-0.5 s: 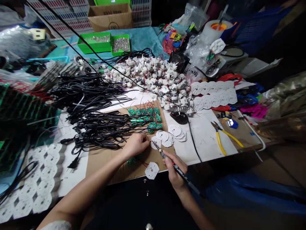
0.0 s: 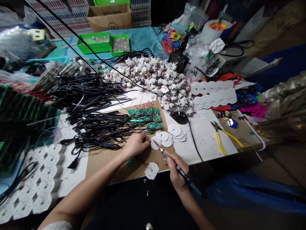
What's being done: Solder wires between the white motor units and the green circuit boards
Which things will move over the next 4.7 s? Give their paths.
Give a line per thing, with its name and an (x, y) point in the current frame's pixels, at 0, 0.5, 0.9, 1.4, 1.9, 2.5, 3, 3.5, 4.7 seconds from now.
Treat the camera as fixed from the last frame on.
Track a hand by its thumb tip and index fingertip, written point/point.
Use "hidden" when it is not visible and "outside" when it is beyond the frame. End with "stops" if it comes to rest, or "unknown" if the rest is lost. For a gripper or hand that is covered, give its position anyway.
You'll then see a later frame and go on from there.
soldering iron: (179, 169) (181, 167) (180, 166) (176, 164) (176, 165) (182, 166) (183, 167) (182, 165) (185, 166)
white motor unit: hidden hidden hidden hidden hidden hidden hidden (145, 82) (137, 145)
left hand: (146, 141)/(147, 144) (149, 140)/(149, 142) (149, 138)/(149, 141) (148, 137)/(148, 140) (148, 137)/(148, 140) (149, 139)/(148, 141) (150, 97)/(158, 97) (144, 96)/(146, 92) (140, 142)/(138, 144)
right hand: (170, 158)/(164, 152) (173, 156)/(167, 150) (173, 155)/(167, 150) (167, 154)/(163, 148) (167, 155)/(163, 148) (175, 156)/(170, 150) (176, 157)/(172, 151) (175, 157)/(171, 151) (179, 157)/(174, 151)

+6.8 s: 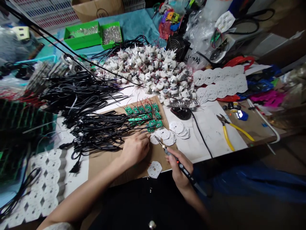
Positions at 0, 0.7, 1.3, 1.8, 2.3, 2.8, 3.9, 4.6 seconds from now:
soldering iron: (181, 166) (181, 169) (180, 169) (181, 169) (180, 169) (180, 170) (167, 147) (167, 151)
white LED disc: (155, 138) (155, 138) (155, 138) (155, 138) (155, 138) (155, 138) (156, 153) (156, 164)
left hand: (147, 142)/(146, 147) (148, 140)/(147, 144) (148, 141)/(147, 145) (147, 141)/(147, 144) (147, 141)/(147, 144) (147, 141)/(148, 144) (152, 158)/(147, 152) (151, 150)/(150, 146)
right hand: (171, 155)/(166, 149) (172, 158)/(167, 152) (170, 159)/(165, 153) (172, 159)/(167, 154) (171, 159)/(166, 154) (173, 161)/(168, 155) (161, 139)/(158, 133) (160, 144)/(157, 138)

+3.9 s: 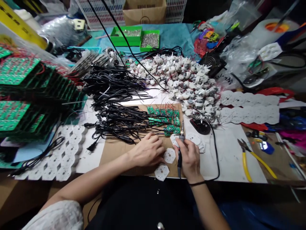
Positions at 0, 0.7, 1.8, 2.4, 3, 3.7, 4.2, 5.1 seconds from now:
soldering iron: (180, 153) (179, 158) (223, 161) (218, 154) (221, 158) (192, 173) (189, 173) (195, 173)
white LED disc: (169, 155) (168, 166) (169, 163) stops
left hand: (164, 159)/(159, 152) (164, 152)/(163, 148) (172, 139)/(171, 141) (178, 141)/(177, 140) (169, 141)/(166, 143) (161, 140)/(162, 143) (162, 140)/(162, 143) (164, 139)/(164, 143)
right hand: (175, 145)/(174, 137) (173, 149)/(173, 142) (212, 146)/(214, 139) (210, 139)/(209, 134) (212, 143)/(211, 138) (183, 161)/(180, 154) (181, 160)/(179, 154) (186, 160)/(183, 153)

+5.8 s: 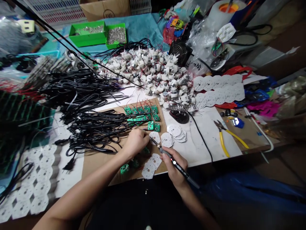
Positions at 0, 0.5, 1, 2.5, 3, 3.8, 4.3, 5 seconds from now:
soldering iron: (174, 163) (176, 165) (179, 167) (185, 166) (186, 168) (181, 166) (175, 163) (173, 162)
left hand: (146, 136)/(146, 141) (145, 136)/(145, 142) (146, 136)/(147, 140) (138, 136)/(138, 138) (134, 139)/(137, 137) (146, 138)/(146, 141) stops
right hand: (165, 154)/(162, 148) (166, 155)/(164, 149) (170, 157)/(166, 150) (176, 156)/(174, 149) (176, 157)/(175, 150) (173, 156)/(170, 150) (166, 154)/(164, 148) (163, 153)/(161, 147)

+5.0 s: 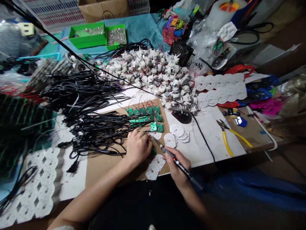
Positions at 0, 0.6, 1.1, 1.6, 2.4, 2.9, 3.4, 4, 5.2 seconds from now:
soldering iron: (177, 163) (180, 162) (178, 160) (178, 161) (180, 161) (183, 162) (183, 167) (172, 157) (175, 158)
white LED disc: (156, 135) (156, 135) (156, 135) (156, 135) (156, 135) (156, 135) (156, 135) (162, 159) (166, 154)
white LED disc: (170, 141) (170, 141) (170, 141) (170, 141) (170, 141) (170, 141) (170, 141) (166, 139) (163, 138)
left hand: (148, 138)/(147, 143) (149, 139)/(148, 142) (149, 140)/(148, 142) (149, 140)/(148, 142) (149, 139)/(147, 143) (149, 139)/(148, 143) (149, 142)/(148, 147) (157, 154)/(156, 153) (150, 137)/(155, 133)
right hand: (167, 153)/(165, 147) (170, 152)/(168, 146) (168, 151)/(166, 145) (168, 151)/(165, 145) (169, 151)/(166, 145) (174, 152)/(170, 146) (173, 157)/(170, 151) (169, 149)/(166, 141) (168, 149)/(169, 141)

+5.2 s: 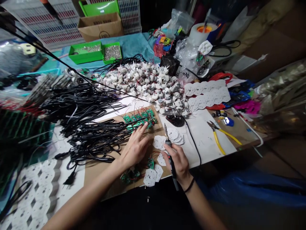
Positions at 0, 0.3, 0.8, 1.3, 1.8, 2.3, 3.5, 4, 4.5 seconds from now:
soldering iron: (171, 160) (174, 164) (196, 145) (193, 142) (198, 147) (180, 168) stops
small green circuit board: (150, 131) (150, 131) (153, 150) (154, 151) (146, 154) (146, 154) (146, 154) (147, 156) (148, 154)
left hand: (147, 142)/(152, 138) (148, 135)/(149, 135) (154, 138)/(149, 139) (158, 138)/(155, 139) (151, 139)/(150, 141) (151, 139)/(150, 142) (150, 140)/(150, 142) (149, 142)/(149, 143) (148, 138)/(149, 142)
right hand: (164, 152)/(164, 144) (167, 155)/(166, 147) (187, 134)/(185, 128) (184, 131)/(182, 126) (186, 136)/(185, 131) (172, 158)/(169, 152) (170, 157)/(167, 151) (171, 157)/(168, 151) (169, 156)/(166, 150)

